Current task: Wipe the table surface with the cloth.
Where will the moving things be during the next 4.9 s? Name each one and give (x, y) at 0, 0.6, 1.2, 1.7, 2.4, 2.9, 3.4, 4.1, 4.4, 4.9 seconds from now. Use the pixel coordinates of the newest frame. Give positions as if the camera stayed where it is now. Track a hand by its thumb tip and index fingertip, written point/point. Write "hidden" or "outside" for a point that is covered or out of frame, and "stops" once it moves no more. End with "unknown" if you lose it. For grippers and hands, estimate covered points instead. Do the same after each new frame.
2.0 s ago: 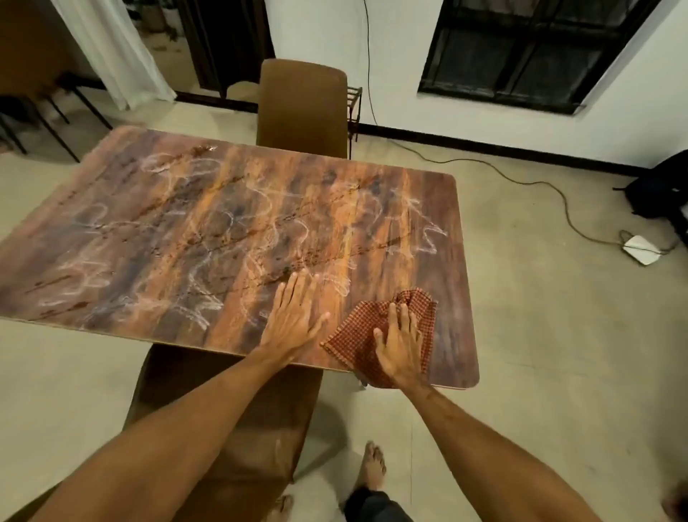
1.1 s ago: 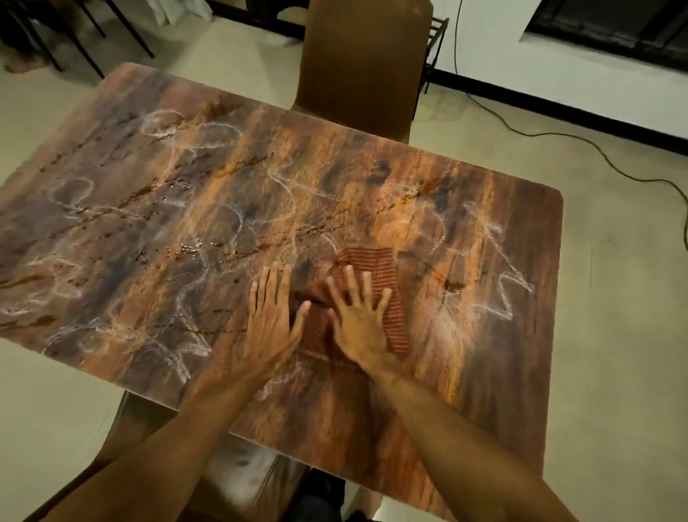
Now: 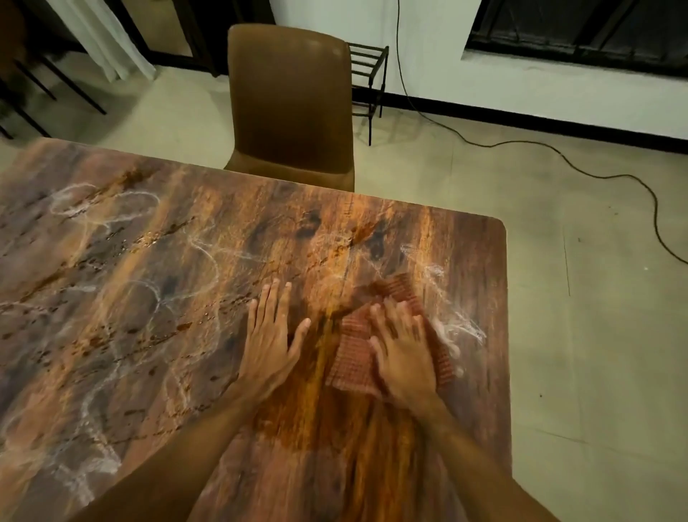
red checkered cloth: (389, 336) (337, 259) (345, 231) (464, 245) (476, 247) (432, 312) (471, 348) (344, 414) (286, 436) outside
left hand: (305, 320)/(284, 284) (276, 250)/(261, 222) (298, 229)/(285, 201) (369, 237)/(358, 207) (418, 249)/(408, 215) (406, 278)/(393, 244) (416, 336)/(402, 297) (297, 398)/(283, 354) (217, 433)/(202, 390) (236, 512)/(226, 451)
right hand: (374, 335)/(379, 304) (308, 255)/(316, 229) (330, 228)/(336, 206) (451, 235)/(471, 216) (467, 242)/(482, 221) (404, 319)/(404, 287) (455, 349)/(456, 317) (317, 427)/(318, 384) (239, 450)/(243, 406) outside/(248, 507)

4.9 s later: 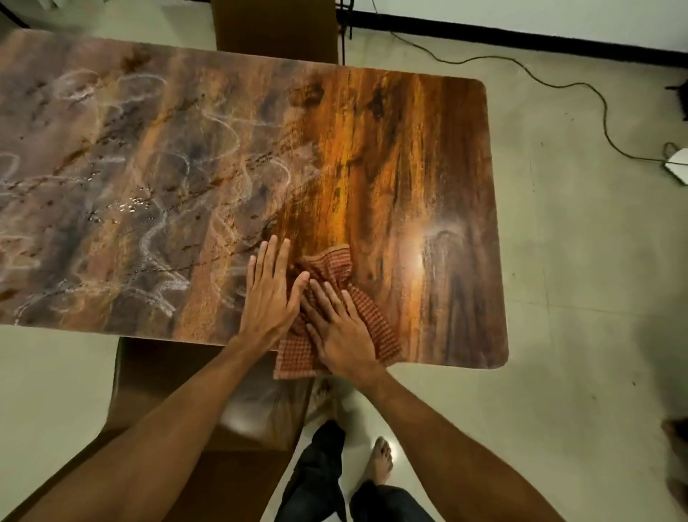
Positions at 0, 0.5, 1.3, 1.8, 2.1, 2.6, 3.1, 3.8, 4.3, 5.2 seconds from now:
red checkered cloth: (333, 314) (472, 337) (460, 309) (455, 251) (452, 251) (477, 268) (481, 312) (415, 344) (377, 312) (468, 157)
left hand: (302, 273)/(284, 241) (398, 326)/(381, 284) (417, 294)/(401, 256) (393, 231)/(375, 201) (408, 220)/(388, 192) (456, 255)/(421, 232) (452, 326)/(416, 299) (376, 396)/(331, 369) (358, 346)/(315, 325) (447, 174)/(420, 152)
right hand: (309, 321)/(305, 289) (459, 348)/(467, 319) (420, 306)/(429, 273) (438, 242)/(441, 214) (438, 252)/(433, 224) (476, 275)/(462, 248) (477, 322)/(465, 291) (414, 361)/(393, 335) (378, 310)/(361, 285) (464, 162)/(469, 137)

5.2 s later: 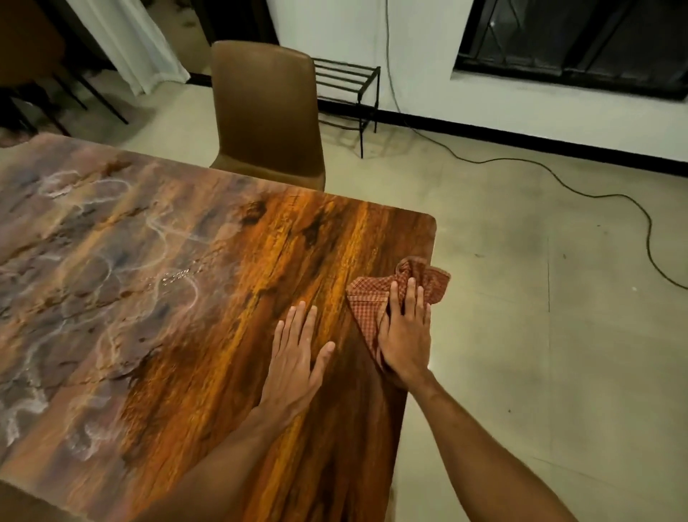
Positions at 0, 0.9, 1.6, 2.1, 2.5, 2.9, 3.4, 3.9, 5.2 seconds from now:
red checkered cloth: (392, 307) (315, 241) (284, 207) (403, 233) (399, 271) (375, 323) (247, 302) (223, 348) (119, 456)
left hand: (330, 342)/(313, 306) (269, 234)/(267, 212) (248, 209)/(244, 190) (301, 224)/(296, 200) (331, 259)/(322, 230) (310, 306)/(299, 271) (185, 317)/(178, 286) (144, 354)/(138, 319) outside
right hand: (385, 312)/(398, 284) (294, 245)/(301, 221) (274, 203)/(280, 183) (396, 226)/(411, 207) (394, 273)/(414, 251) (358, 326)/(375, 297) (229, 312)/(234, 282) (199, 354)/(203, 322) (101, 444)/(134, 410)

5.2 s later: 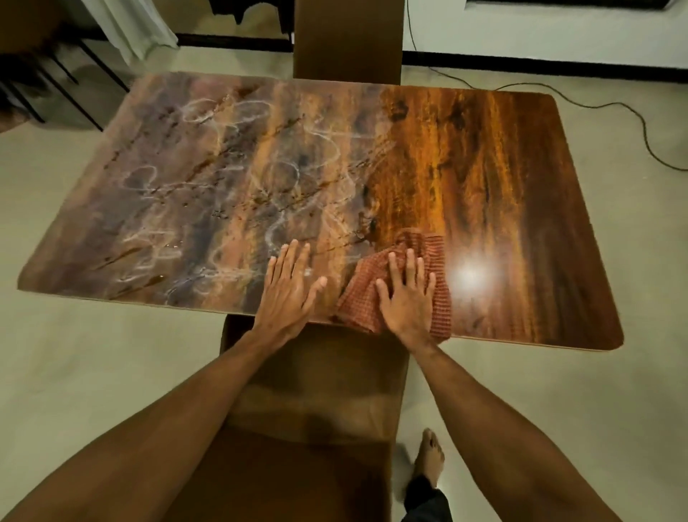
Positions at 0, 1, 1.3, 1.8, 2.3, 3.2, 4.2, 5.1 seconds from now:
red checkered cloth: (398, 286) (317, 260) (308, 252) (269, 236) (318, 188) (303, 186) (299, 186) (362, 113)
left hand: (320, 278)/(304, 246) (255, 249)/(254, 219) (219, 225)/(227, 197) (216, 202)/(226, 176) (257, 160)/(268, 139) (253, 155)/(270, 137) (256, 137)/(280, 122) (323, 82)/(343, 71)
right hand: (381, 280)/(396, 253) (295, 254)/(309, 231) (292, 236)/(318, 222) (255, 226)/(277, 208) (307, 171)/(333, 164) (295, 173)/(321, 168) (294, 171)/(320, 168) (362, 97)/(385, 101)

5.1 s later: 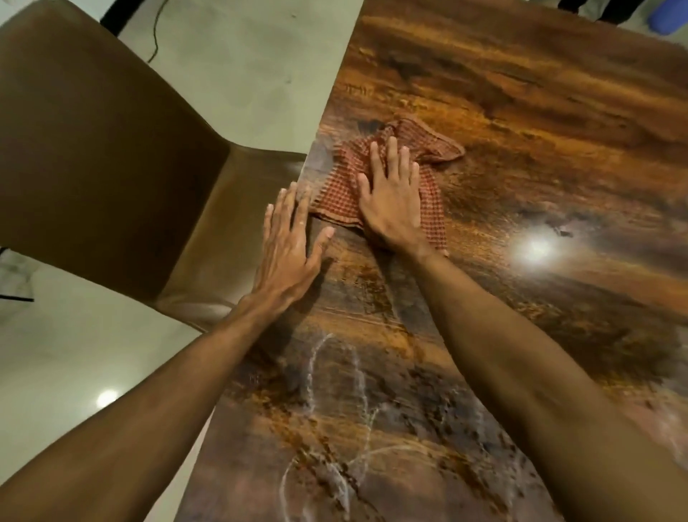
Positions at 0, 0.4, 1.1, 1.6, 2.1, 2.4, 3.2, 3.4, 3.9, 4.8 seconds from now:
red checkered cloth: (385, 183) (342, 167) (469, 203) (576, 261) (577, 240) (634, 239) (669, 323) (620, 336) (427, 290) (320, 311)
left hand: (326, 227)/(305, 186) (297, 224)/(276, 188) (361, 241)/(339, 195) (478, 291)/(460, 243) (541, 308)/(520, 260) (566, 294)/(546, 245) (610, 335)/(586, 281) (588, 339)/(560, 283) (344, 315)/(322, 264) (262, 358)/(240, 306)
right hand: (361, 173)/(378, 143) (310, 170)/(320, 137) (449, 195)/(470, 167) (569, 255)/(585, 225) (574, 235)/(585, 205) (634, 234)/(652, 209) (668, 315)/outside (597, 342)/(609, 303) (398, 290)/(419, 253) (287, 325)/(296, 278)

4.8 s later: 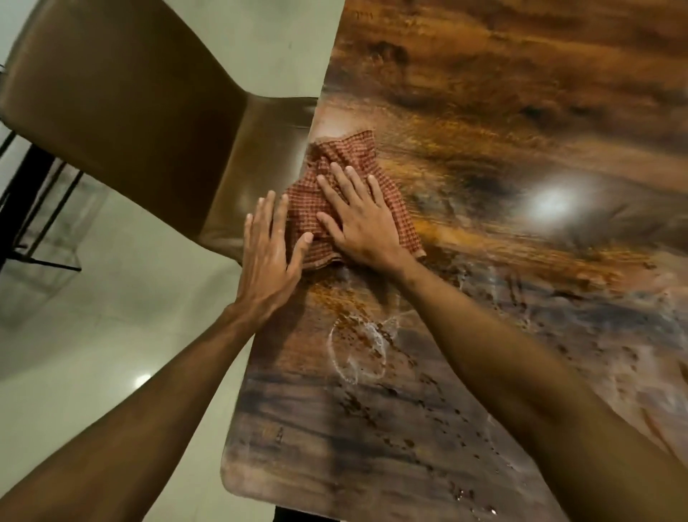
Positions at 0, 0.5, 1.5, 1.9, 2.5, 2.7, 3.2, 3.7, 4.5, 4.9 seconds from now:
red checkered cloth: (349, 202) (540, 244) (682, 279) (638, 320) (431, 264) (407, 210) (309, 265) (435, 300) (655, 400) (636, 415)
left hand: (306, 232)/(283, 195) (457, 265)/(434, 219) (622, 290)/(594, 240) (562, 305)/(538, 257) (365, 289)/(343, 245) (305, 277)/(283, 235) (261, 288)/(242, 247) (355, 322)/(335, 272) (592, 402)/(571, 341) (538, 406)/(517, 348)
right hand: (322, 213)/(326, 177) (526, 243)/(544, 213) (676, 275)/outside (625, 310)/(644, 276) (407, 265)/(411, 226) (378, 206)/(394, 173) (286, 274)/(289, 235) (417, 305)/(423, 270) (652, 407)/(666, 368) (623, 418)/(646, 384)

